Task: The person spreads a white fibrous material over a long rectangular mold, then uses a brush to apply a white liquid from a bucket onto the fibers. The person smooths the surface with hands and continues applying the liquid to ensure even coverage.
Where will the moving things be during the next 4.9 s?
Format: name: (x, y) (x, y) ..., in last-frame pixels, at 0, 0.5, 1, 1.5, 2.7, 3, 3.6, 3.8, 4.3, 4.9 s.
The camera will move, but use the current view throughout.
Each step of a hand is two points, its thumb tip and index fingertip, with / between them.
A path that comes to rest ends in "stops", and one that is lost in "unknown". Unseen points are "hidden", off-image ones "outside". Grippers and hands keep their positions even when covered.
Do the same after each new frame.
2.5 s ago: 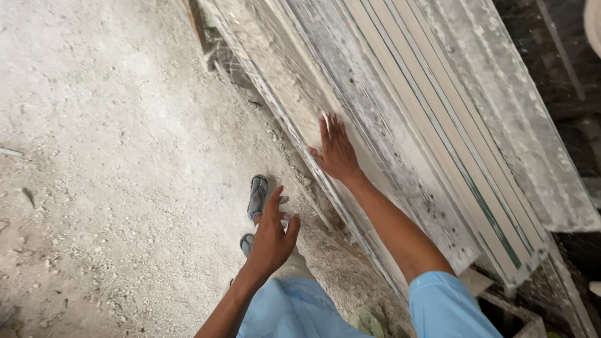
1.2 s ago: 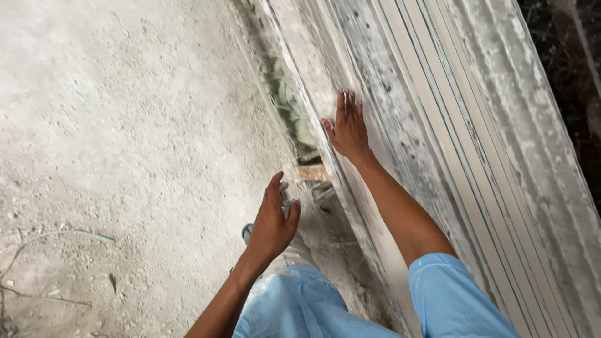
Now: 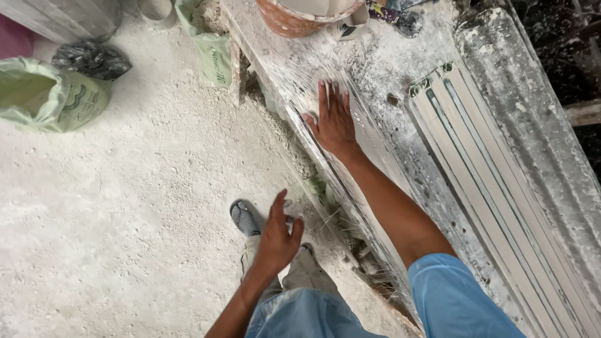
left hand: (301, 218)/(282, 190) (279, 185)/(262, 158) (311, 154)/(299, 123) (321, 92)/(338, 70) (330, 109)/(359, 132) (351, 176)/(369, 194) (393, 273)/(411, 298) (406, 309)/(424, 327) outside outside
right hand: (305, 114)/(324, 81) (316, 107)/(327, 76) (310, 122)/(317, 96) (317, 122)/(325, 100) (335, 143)/(359, 152) (351, 197)/(369, 213) (381, 310)/(399, 320) outside outside outside

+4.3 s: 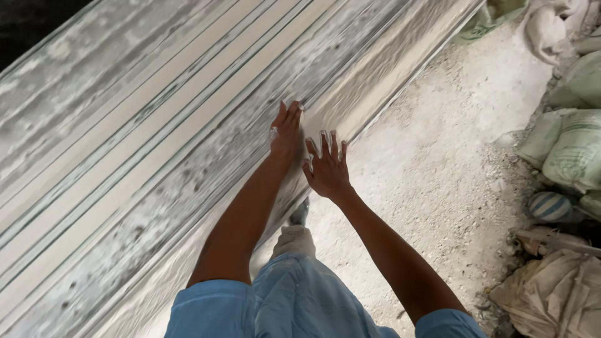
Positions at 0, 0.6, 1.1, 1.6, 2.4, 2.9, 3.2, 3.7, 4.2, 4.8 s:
left hand: (290, 133)/(300, 111) (353, 36)/(363, 15) outside outside outside outside outside outside outside outside
right hand: (305, 162)/(310, 139) (382, 52)/(381, 30) outside outside outside outside outside outside outside outside

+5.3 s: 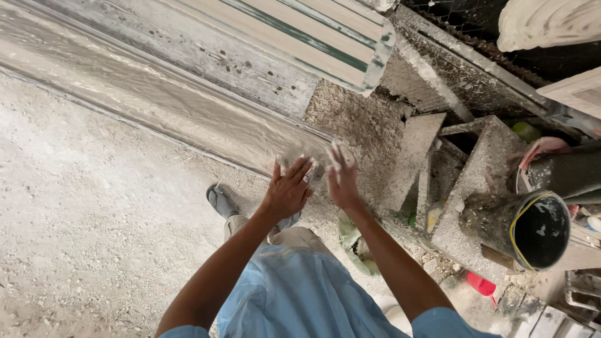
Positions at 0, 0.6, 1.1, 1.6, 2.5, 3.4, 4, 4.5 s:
left hand: (312, 188)/(312, 166) (278, 201)/(279, 192) (267, 178)/(266, 172) (242, 173)/(238, 171) outside outside outside outside
right hand: (328, 167)/(328, 150) (301, 171)/(301, 145) (300, 179)/(304, 154) (239, 157)/(226, 131) outside outside outside outside

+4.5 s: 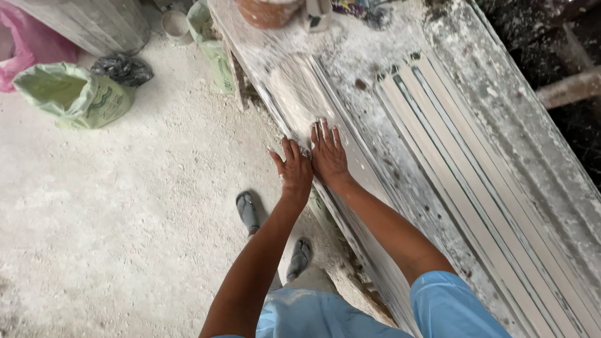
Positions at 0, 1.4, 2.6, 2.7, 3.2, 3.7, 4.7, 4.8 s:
left hand: (301, 169)/(296, 160) (285, 111)/(280, 108) (295, 271)/(285, 253) (318, 318)/(311, 302) outside outside outside outside
right hand: (310, 154)/(316, 127) (315, 100)/(320, 92) (369, 241)/(373, 219) (383, 271)/(386, 248) outside outside outside outside

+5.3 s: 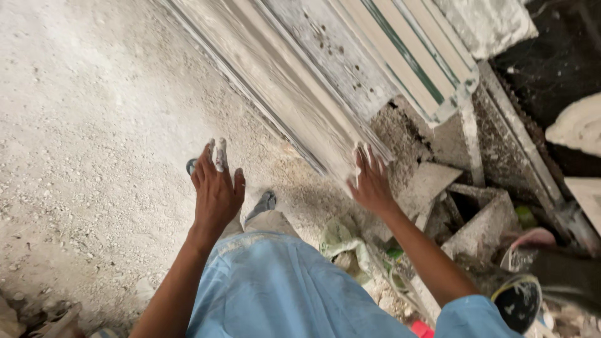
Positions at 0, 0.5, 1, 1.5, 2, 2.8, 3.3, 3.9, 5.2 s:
left hand: (240, 170)/(221, 141) (181, 139)/(151, 110) (31, 14)/outside outside outside outside outside outside outside
right hand: (347, 177)/(359, 147) (256, 101)/(271, 63) outside outside outside outside outside outside outside

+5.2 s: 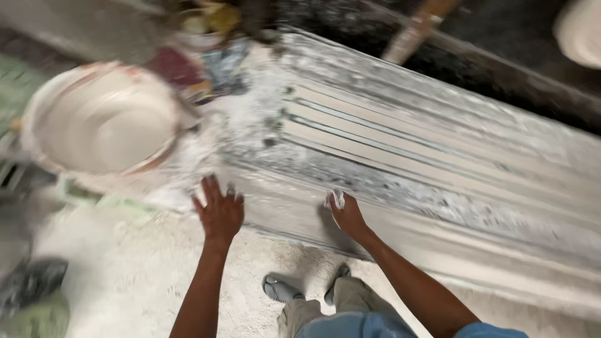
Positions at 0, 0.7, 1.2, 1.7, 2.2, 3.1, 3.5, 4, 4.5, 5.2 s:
short piece of pale string: hidden hidden hidden hidden outside outside (502, 271) (387, 336) (305, 294) (186, 185)
left hand: (241, 195)/(231, 182) (386, 288)/(384, 272) (438, 299)/(434, 281) (491, 272)/(487, 255) (523, 254)/(516, 238) (523, 241)/(514, 229) (514, 288)/(501, 279) outside (305, 304)/(301, 308) (179, 181)/(176, 177)
right hand: (326, 197)/(328, 197) (491, 316)/(486, 312) (507, 297)/(501, 292) (580, 250)/(575, 244) outside outside (498, 276)/(490, 264) (389, 332)/(381, 312) (317, 298)/(303, 284) (190, 215)/(191, 174)

